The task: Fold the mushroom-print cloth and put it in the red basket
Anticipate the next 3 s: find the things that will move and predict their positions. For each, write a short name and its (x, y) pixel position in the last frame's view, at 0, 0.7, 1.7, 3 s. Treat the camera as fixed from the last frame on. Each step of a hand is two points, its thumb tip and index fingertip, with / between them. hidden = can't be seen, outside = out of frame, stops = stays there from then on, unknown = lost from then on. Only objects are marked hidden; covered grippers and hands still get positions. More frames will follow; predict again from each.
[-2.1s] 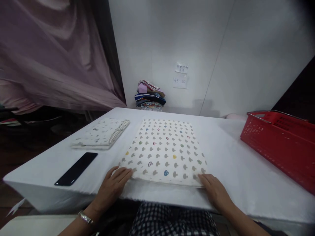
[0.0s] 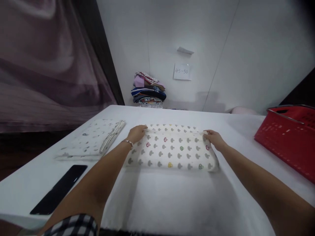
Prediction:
white mushroom-print cloth: (172, 148) (172, 142) (169, 141) (164, 186)
left hand: (142, 131)/(147, 127) (147, 125)/(150, 122) (142, 126)/(139, 127) (91, 215)/(99, 206)
right hand: (204, 135)/(203, 132) (194, 125)/(193, 124) (194, 125)/(198, 120) outside/(213, 231)

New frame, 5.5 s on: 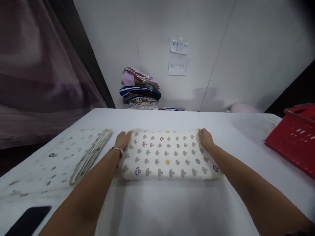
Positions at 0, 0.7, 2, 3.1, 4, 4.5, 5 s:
white mushroom-print cloth: (167, 153) (169, 154) (167, 154) (167, 156) (187, 168) (190, 171) (191, 173)
left hand: (130, 134)/(128, 135) (136, 135)/(135, 131) (160, 144)/(157, 136) (130, 154)/(126, 159) (151, 170)/(153, 169) (156, 190)/(158, 188) (146, 179)/(141, 182)
right hand: (200, 132)/(199, 134) (193, 131)/(193, 127) (174, 144)/(173, 136) (210, 162)/(208, 160) (231, 152)/(235, 152) (224, 141)/(236, 136) (223, 161)/(229, 152)

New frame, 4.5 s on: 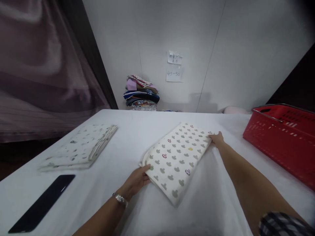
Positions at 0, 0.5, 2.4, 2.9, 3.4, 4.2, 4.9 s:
white mushroom-print cloth: (178, 155) (179, 155) (207, 176) (191, 139) (175, 104) (173, 156) (175, 143)
left hand: (151, 164)/(152, 164) (144, 157)/(140, 161) (160, 165)/(155, 167) unknown
right hand: (207, 134)/(219, 130) (205, 148)/(211, 142) outside/(268, 228) unknown

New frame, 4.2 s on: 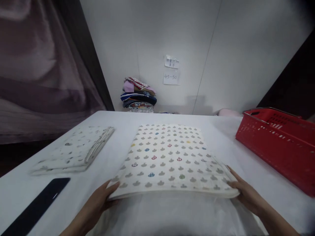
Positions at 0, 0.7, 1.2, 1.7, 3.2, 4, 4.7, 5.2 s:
white mushroom-print cloth: (170, 157) (172, 144) (170, 146) (171, 145) (169, 145) (169, 144) (169, 142) (163, 157)
left hand: (122, 184)/(121, 180) (134, 129)/(139, 130) unknown
right hand: (227, 183)/(224, 169) (212, 134)/(208, 134) (201, 134)/(200, 135) unknown

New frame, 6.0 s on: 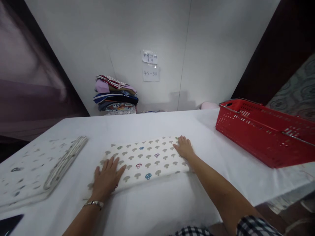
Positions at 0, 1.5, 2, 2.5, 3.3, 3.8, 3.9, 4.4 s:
white mushroom-print cloth: (145, 161) (148, 161) (149, 160) (153, 161) (157, 162) (154, 162) stops
right hand: (175, 144)/(179, 138) (198, 165)/(200, 166) (196, 157)/(195, 150) (179, 161)/(176, 154) (181, 160)/(178, 156) unknown

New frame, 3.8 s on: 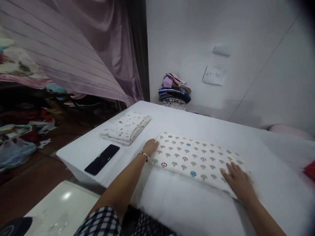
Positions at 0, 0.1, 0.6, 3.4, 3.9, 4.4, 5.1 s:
white mushroom-print cloth: (197, 161) (197, 161) (198, 162) (191, 155) (196, 154) stops
left hand: (158, 142)/(156, 145) (158, 142)/(156, 145) (153, 148)/(151, 150) unknown

